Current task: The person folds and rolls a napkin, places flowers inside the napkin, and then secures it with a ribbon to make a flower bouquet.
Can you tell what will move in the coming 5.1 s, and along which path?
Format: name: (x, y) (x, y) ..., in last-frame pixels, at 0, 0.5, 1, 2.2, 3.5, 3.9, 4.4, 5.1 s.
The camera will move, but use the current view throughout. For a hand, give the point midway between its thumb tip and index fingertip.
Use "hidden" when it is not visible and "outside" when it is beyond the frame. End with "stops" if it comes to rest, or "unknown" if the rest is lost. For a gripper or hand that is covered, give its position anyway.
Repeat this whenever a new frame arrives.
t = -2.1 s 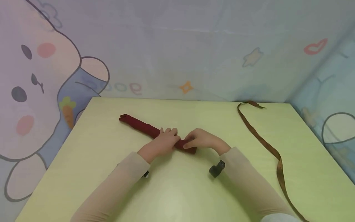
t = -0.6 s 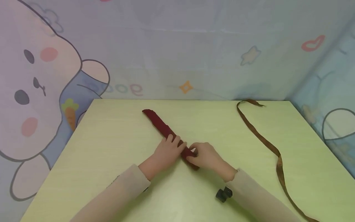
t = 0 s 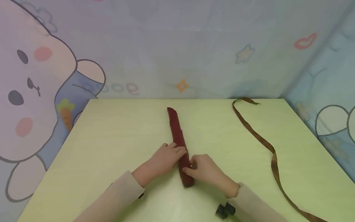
brown ribbon: (272, 149) (272, 149) (272, 149) (272, 149) (271, 149) (271, 149) (268, 147) (250, 135)
left hand: (180, 153) (183, 155) (183, 156) (183, 156) (183, 156) (184, 156) (185, 156) (189, 150)
right hand: (186, 165) (185, 165) (186, 162) (252, 123) (253, 136) (253, 137) (249, 132) (233, 122)

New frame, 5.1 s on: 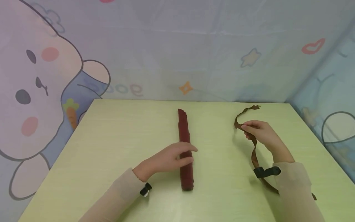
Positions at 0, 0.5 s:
brown ribbon: (254, 140) (243, 142)
left hand: (192, 153) (198, 143)
right hand: (237, 126) (221, 129)

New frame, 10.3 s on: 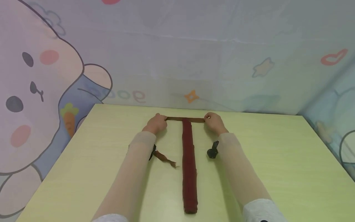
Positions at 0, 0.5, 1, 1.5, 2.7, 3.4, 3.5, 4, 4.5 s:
brown ribbon: (187, 120) (187, 121) (187, 124) (187, 128) (187, 136) (187, 139) (188, 139) (188, 140) (188, 142)
left hand: (166, 119) (165, 120) (164, 122) (164, 126) (162, 134) (161, 138) (161, 138) (161, 139) (161, 142)
right hand: (203, 118) (202, 121) (203, 124) (205, 128) (207, 135) (207, 138) (207, 139) (208, 140) (209, 141)

